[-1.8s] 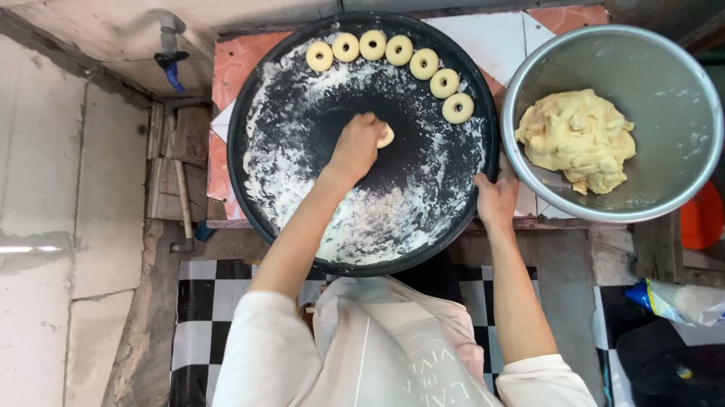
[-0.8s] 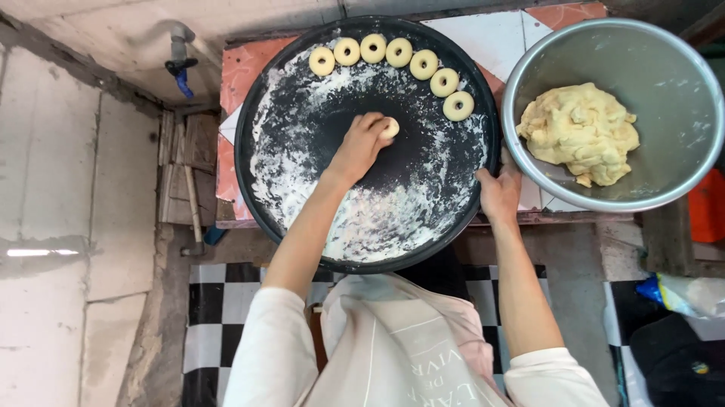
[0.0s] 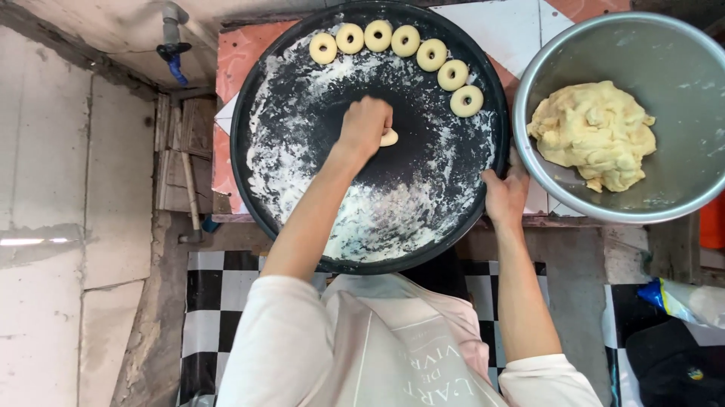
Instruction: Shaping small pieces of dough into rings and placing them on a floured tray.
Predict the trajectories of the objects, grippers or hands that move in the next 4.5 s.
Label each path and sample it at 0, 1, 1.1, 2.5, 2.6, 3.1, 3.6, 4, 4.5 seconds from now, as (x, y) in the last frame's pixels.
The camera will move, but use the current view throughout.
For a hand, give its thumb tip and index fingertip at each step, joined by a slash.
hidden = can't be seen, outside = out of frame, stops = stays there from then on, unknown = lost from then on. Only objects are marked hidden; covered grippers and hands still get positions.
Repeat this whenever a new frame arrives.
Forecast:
small piece of pale dough: (386, 137) (399, 128) (383, 132) (384, 126) (387, 126) (390, 129) (393, 132) (403, 153) (406, 136)
left hand: (385, 133)/(386, 129) (404, 143)/(401, 126) (372, 149)/(379, 134) (384, 123)/(377, 108) (387, 122)/(382, 118) (391, 165)/(391, 151) (394, 130)/(388, 126) (396, 162)/(398, 140) (407, 134)/(406, 135)

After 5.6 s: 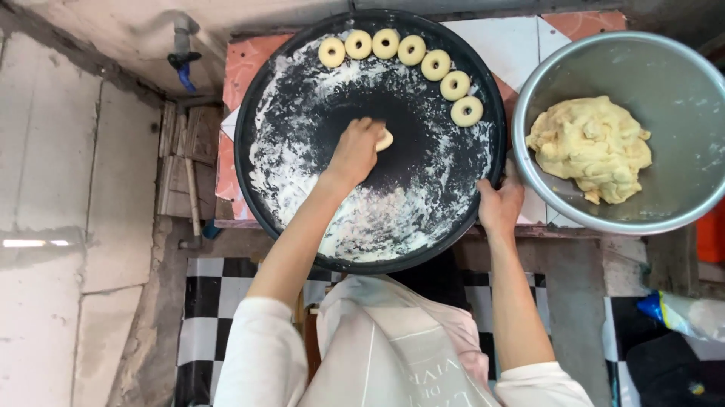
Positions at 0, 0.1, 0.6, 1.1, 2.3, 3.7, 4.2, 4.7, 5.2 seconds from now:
small piece of pale dough: (383, 139) (386, 148) (396, 139) (376, 153) (390, 150) (391, 153) (379, 155) (388, 146) (407, 136)
left hand: (379, 139)/(380, 132) (389, 159)/(385, 144) (396, 134)/(393, 104) (371, 161)/(370, 155) (385, 159)/(390, 110) (384, 168)/(385, 151) (377, 163)/(380, 131) (383, 160)/(386, 139) (410, 134)/(405, 120)

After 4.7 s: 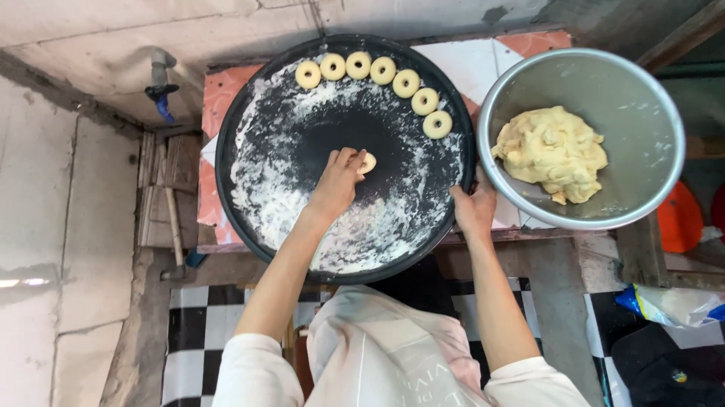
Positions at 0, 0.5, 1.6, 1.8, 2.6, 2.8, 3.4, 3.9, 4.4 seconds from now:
small piece of pale dough: (365, 163) (383, 153) (366, 155) (367, 170) (357, 161) (359, 166) (365, 154) (367, 159) (369, 161)
left hand: (361, 176)/(363, 156) (385, 150)/(379, 138) (359, 161)/(362, 157) (362, 180)/(362, 175) (349, 174)/(349, 164) (351, 180)/(352, 178) (366, 161)/(362, 147) (363, 157)/(360, 125) (360, 176)/(362, 159)

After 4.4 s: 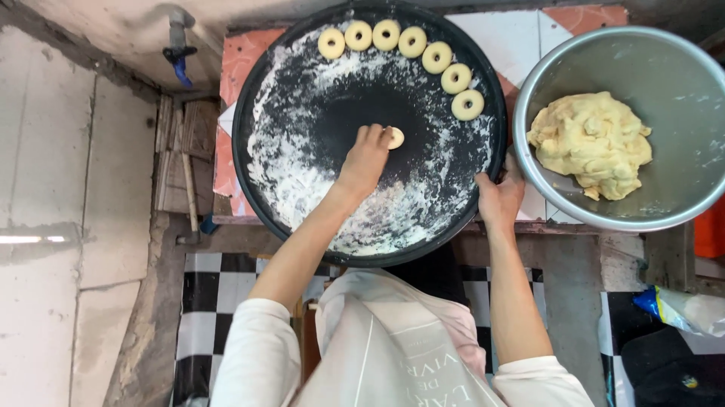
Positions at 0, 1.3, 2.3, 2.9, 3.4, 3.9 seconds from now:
small piece of pale dough: (393, 138) (376, 141) (389, 149) (394, 130) (377, 142) (378, 120)
left hand: (382, 153)/(386, 135) (365, 160)/(370, 155) (382, 164)/(380, 149) (400, 144)/(396, 123) (383, 151)/(367, 101) (383, 130)/(372, 113)

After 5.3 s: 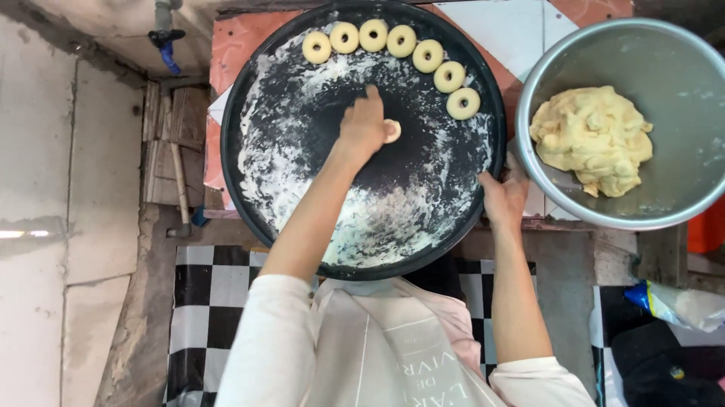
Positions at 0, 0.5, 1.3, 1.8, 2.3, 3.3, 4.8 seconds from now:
small piece of pale dough: (390, 131) (388, 128) (394, 143) (395, 143) (398, 131) (375, 132) (380, 138)
left hand: (390, 127)/(369, 91) (384, 145)/(385, 124) (386, 141)/(389, 136) (394, 152)/(386, 132) (398, 144)/(396, 128) (376, 131)/(367, 101) (238, 157)/(234, 153)
right hand: (472, 171)/(503, 147) (469, 171)/(500, 149) (471, 171)/(503, 148) (467, 169)/(499, 142) (472, 172)/(502, 147) (469, 173)/(502, 144) (414, 191)/(407, 165)

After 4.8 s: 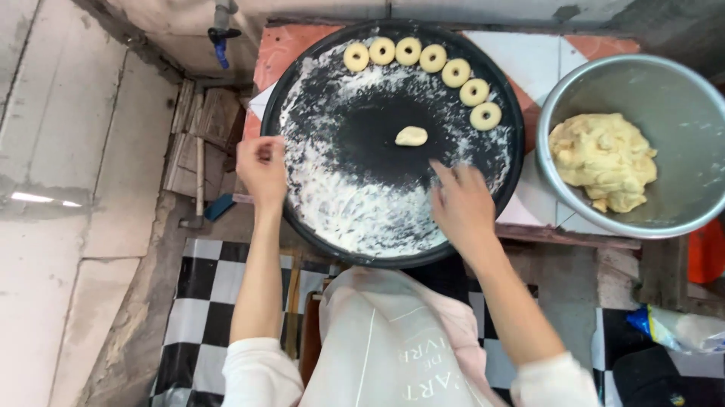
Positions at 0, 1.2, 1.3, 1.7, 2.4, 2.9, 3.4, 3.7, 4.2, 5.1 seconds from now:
small piece of pale dough: (411, 137) (404, 128) (406, 129) (407, 136) (402, 144) (395, 128) (401, 136) (391, 130) (397, 130) (401, 132)
left hand: (278, 144)/(275, 139) (245, 152)/(255, 156) (245, 150)/(255, 156) (248, 150)/(258, 155) stops
right hand: (438, 188)/(433, 163) (401, 128)/(403, 130) (408, 145)/(406, 137) (401, 136)/(410, 111) (405, 154)/(407, 141) (399, 132)/(395, 129) (391, 132)/(413, 115) (399, 134)/(397, 129) (392, 132)/(400, 85) (396, 131)/(405, 102)

